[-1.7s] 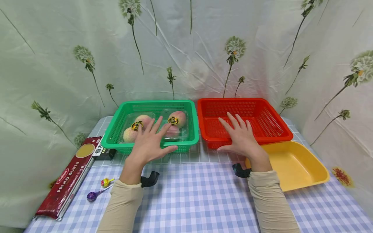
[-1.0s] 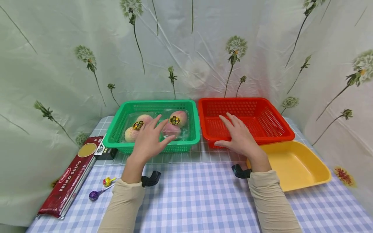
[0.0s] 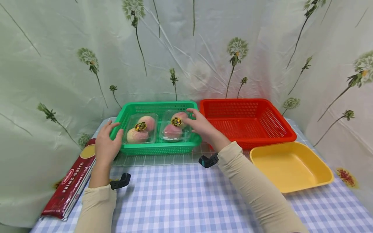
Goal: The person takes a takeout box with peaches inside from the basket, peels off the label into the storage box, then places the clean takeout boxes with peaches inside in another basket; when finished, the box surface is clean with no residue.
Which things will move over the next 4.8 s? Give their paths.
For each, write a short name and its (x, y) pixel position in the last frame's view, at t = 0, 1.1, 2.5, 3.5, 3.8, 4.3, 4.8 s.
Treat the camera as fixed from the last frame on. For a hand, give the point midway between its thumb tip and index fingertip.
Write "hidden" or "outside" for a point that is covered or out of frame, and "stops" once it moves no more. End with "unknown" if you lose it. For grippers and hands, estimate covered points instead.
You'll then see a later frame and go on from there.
clear plastic box of pink peaches: (177, 126) (171, 127) (173, 118) (194, 153) (198, 165) (200, 171) (201, 171)
black and gold label: (177, 121) (171, 121) (173, 111) (200, 149) (204, 160) (203, 169) (204, 164)
left hand: (117, 127) (112, 129) (112, 130) (112, 129) (112, 129) (109, 126) (129, 121)
right hand: (182, 114) (176, 119) (182, 108) (205, 135) (206, 145) (205, 152) (205, 154)

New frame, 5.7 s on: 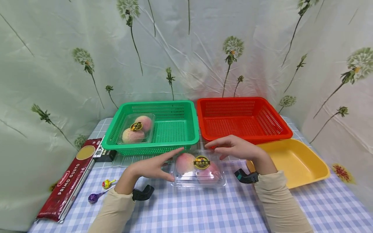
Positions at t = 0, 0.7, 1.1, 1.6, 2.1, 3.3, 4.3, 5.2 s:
clear plastic box of pink peaches: (199, 168) (200, 166) (201, 166) (201, 166) (201, 166) hidden (202, 166) (208, 168)
black and gold label: (202, 162) (204, 159) (204, 159) (207, 161) (227, 154) (260, 159) stops
right hand: (209, 151) (204, 155) (201, 158) (206, 158) (223, 151) (260, 156) (260, 127) (271, 125)

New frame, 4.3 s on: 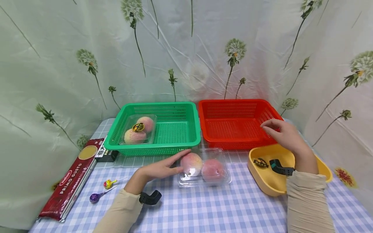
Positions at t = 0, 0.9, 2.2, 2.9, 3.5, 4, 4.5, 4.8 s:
clear plastic box of pink peaches: (203, 168) (209, 170) (224, 159) (248, 121) (244, 123) (244, 126) (248, 126) (251, 126)
left hand: (186, 160) (193, 159) (200, 146) (231, 113) (231, 114) (234, 124) unknown
right hand: (262, 129) (273, 127) (277, 130) stops

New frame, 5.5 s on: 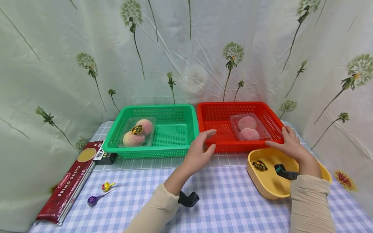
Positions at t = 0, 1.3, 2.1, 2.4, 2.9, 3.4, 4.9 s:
clear plastic box of yellow-pink peaches: (138, 133) (138, 133) (138, 133) (138, 133) (138, 133) (138, 133) (146, 131)
left hand: (214, 138) (113, 128) (110, 133) stops
right hand: (274, 133) (273, 133) (242, 118) (213, 116) (173, 128) (155, 134) (152, 127)

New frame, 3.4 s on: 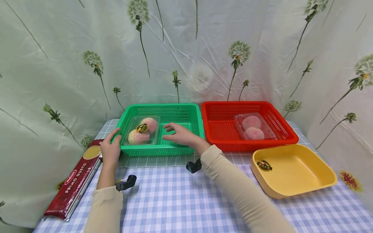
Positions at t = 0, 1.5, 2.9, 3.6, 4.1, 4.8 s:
clear plastic box of yellow-pink peaches: (143, 131) (151, 130) (158, 125) (165, 129) (180, 151) (194, 172)
black and gold label: (142, 128) (149, 128) (158, 119) (169, 122) (187, 146) (200, 168)
right hand: (160, 133) (157, 126) (168, 118) (179, 117) (194, 134) (202, 153)

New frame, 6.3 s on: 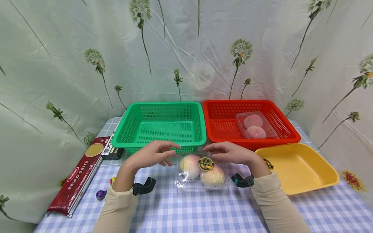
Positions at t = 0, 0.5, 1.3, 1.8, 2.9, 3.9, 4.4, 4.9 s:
black and gold label: (206, 164) (206, 164) (206, 164) (213, 164) (269, 150) (283, 158) stops
left hand: (176, 153) (181, 163) (184, 164) (184, 164) (185, 164) (186, 160) (188, 157) (193, 156)
right hand: (207, 156) (204, 157) (202, 160) (212, 162) (266, 149) (284, 156) (289, 149) (285, 128)

